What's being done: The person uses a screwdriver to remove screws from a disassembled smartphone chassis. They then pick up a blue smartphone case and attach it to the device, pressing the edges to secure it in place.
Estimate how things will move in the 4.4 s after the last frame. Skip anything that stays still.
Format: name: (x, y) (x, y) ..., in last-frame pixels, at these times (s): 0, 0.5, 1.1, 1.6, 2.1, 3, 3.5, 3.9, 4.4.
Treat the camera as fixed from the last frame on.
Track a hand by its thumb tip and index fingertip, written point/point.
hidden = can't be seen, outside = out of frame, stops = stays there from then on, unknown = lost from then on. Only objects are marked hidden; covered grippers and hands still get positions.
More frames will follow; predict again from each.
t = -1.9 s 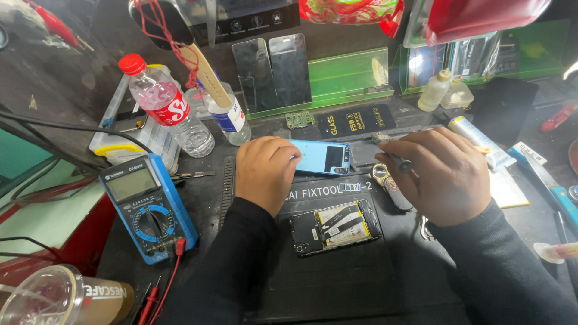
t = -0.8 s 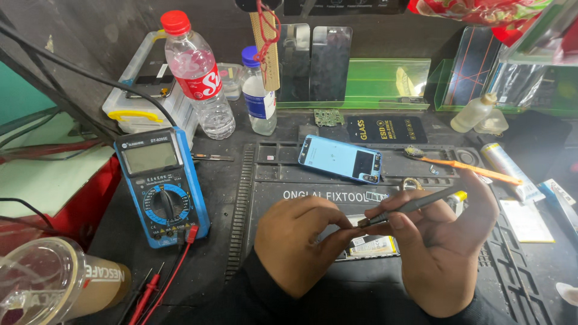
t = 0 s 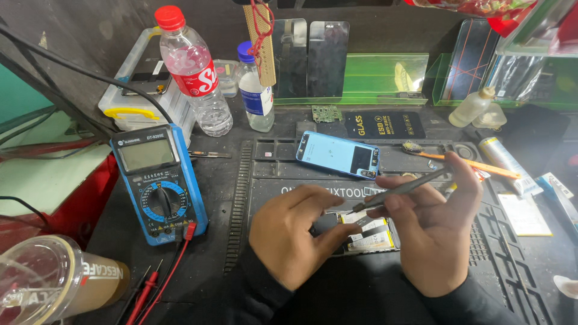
gray precision screwdriver: (402, 188) (403, 176) (367, 195) (362, 196) (341, 215) (345, 212) (345, 213) (381, 193) (428, 168)
left hand: (359, 226)/(341, 202) (330, 269)/(318, 213) (336, 259)/(329, 226) (336, 258)/(327, 227) (337, 257)/(330, 219) (323, 264)/(321, 217) (322, 262)/(320, 217) (336, 257)/(321, 213) (320, 172)/(320, 151)
right hand: (394, 199)/(441, 160) (402, 184)/(433, 149) (363, 212)/(383, 169) (359, 215)/(374, 172) (342, 211)/(376, 208) (351, 200)/(372, 210) (354, 200)/(378, 208) (347, 198)/(370, 205) (412, 170)/(424, 159)

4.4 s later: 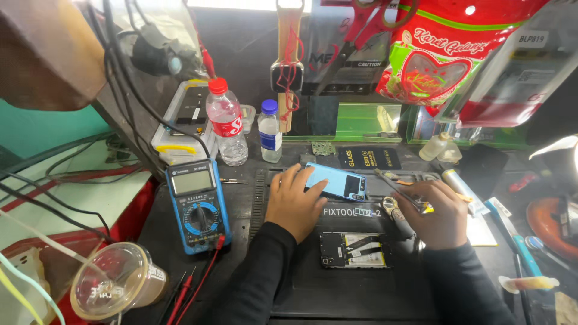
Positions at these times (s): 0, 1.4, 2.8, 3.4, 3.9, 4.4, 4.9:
gray precision screwdriver: (404, 194) (395, 209) (381, 216) (382, 215) (395, 199) (371, 218) (358, 228)
black opened smartphone chassis: (356, 250) (356, 250) (356, 250) (356, 250) (356, 250) (347, 242) (346, 241)
left hand: (323, 197)/(324, 180) (352, 219)/(342, 220) (349, 220)/(344, 224) (355, 227)/(346, 219) (338, 220)/(316, 225) (333, 262)/(336, 212) (333, 259)/(331, 222)
right hand: (392, 196)/(401, 188) (381, 221)/(421, 196) (373, 227)/(406, 210) (368, 224)/(408, 204) (392, 205)/(419, 180) (362, 233)/(384, 193) (352, 247)/(364, 209)

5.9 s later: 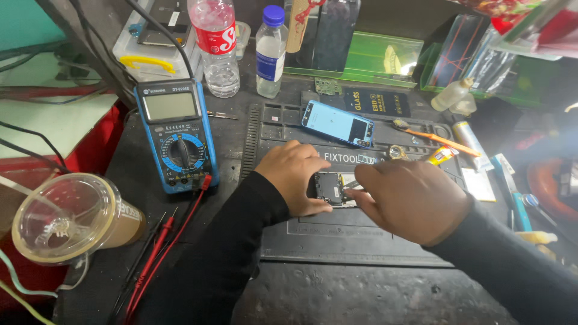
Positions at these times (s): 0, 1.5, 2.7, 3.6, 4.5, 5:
gray precision screwdriver: (352, 184) (355, 191) (434, 141) (416, 163) (404, 170) (405, 171)
left hand: (330, 211)/(327, 166) (334, 164)/(322, 140) (330, 125)/(332, 111) (363, 174)/(350, 174) (360, 181)/(349, 178) (360, 181)/(350, 179)
right hand: (355, 196)/(375, 189) (367, 192)/(375, 188) (425, 134)/(430, 126) (395, 174)/(457, 142) (384, 181)/(438, 165) (384, 182)/(440, 166)

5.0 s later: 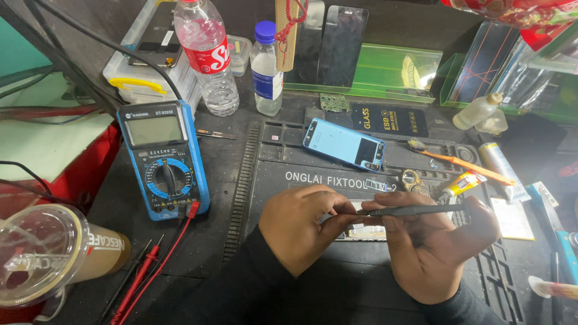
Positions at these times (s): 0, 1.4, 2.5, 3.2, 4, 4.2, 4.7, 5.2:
gray precision screwdriver: (412, 209) (415, 180) (345, 185) (326, 187) (324, 187) (324, 187) (320, 191) (321, 191)
black opened smartphone chassis: (359, 227) (359, 227) (343, 218) (342, 219) (349, 222) stops
left hand: (359, 217)/(349, 212) (321, 258)/(312, 196) (327, 288)/(326, 215) (317, 292)/(326, 211) (310, 301)/(323, 213) (308, 307)/(324, 211) stops
right hand: (389, 219)/(454, 209) (418, 188)/(445, 167) (341, 200)/(367, 174) (332, 193)/(346, 174) (318, 169)/(366, 188) (313, 172)/(362, 187) (322, 188)/(337, 176) (311, 175)/(359, 188)

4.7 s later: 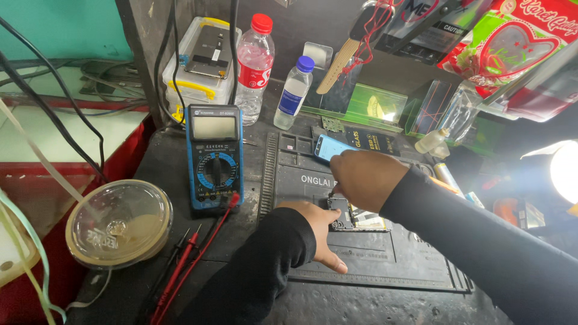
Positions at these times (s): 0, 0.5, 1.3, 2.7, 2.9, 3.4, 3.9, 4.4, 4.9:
gray precision screwdriver: (333, 191) (336, 191) (329, 195) (445, 158) (417, 162) (400, 175) (404, 185) (404, 185) (394, 186)
left hand: (349, 273)/(339, 209) (347, 272)/(339, 209) (350, 268)/(338, 208) (355, 143)/(352, 131) (367, 160)/(368, 154) (364, 192)/(357, 192) (360, 198)/(352, 197) (364, 200)/(351, 200) (360, 195)/(350, 195)
right hand: (336, 189)/(347, 180) (328, 178)/(367, 188) (328, 188)/(347, 183) (459, 151)/(448, 141) (412, 163)/(420, 144) (394, 182)/(426, 157) (389, 194)/(432, 178) (388, 197)/(432, 179) (380, 198)/(422, 182)

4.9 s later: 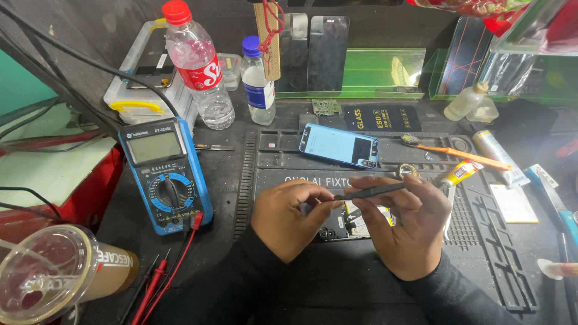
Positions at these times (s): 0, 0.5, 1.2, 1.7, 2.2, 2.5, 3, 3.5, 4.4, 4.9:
gray precision screwdriver: (373, 190) (363, 195) (341, 212) (338, 216) hidden hidden hidden hidden hidden hidden
black opened smartphone chassis: (354, 222) (354, 222) (352, 218) (352, 219) (328, 214) (330, 218) (331, 220) (325, 222) (321, 227) (324, 229)
left hand: (339, 202)/(329, 202) (310, 208)/(309, 177) (318, 234)/(319, 198) (318, 233)/(321, 200) (315, 230)/(319, 200) (316, 231)/(320, 200) (320, 230)/(320, 199) (321, 229)/(317, 196) (319, 222)/(315, 199) (316, 203)/(315, 197)
right hand: (361, 206)/(405, 185) (355, 213)/(385, 170) (338, 228)/(351, 189) (338, 231)/(351, 197) (322, 237)/(357, 225) (325, 233)/(360, 228) (332, 232)/(362, 222) (323, 217)/(352, 230) (319, 223)/(341, 224) (328, 218)/(352, 220)

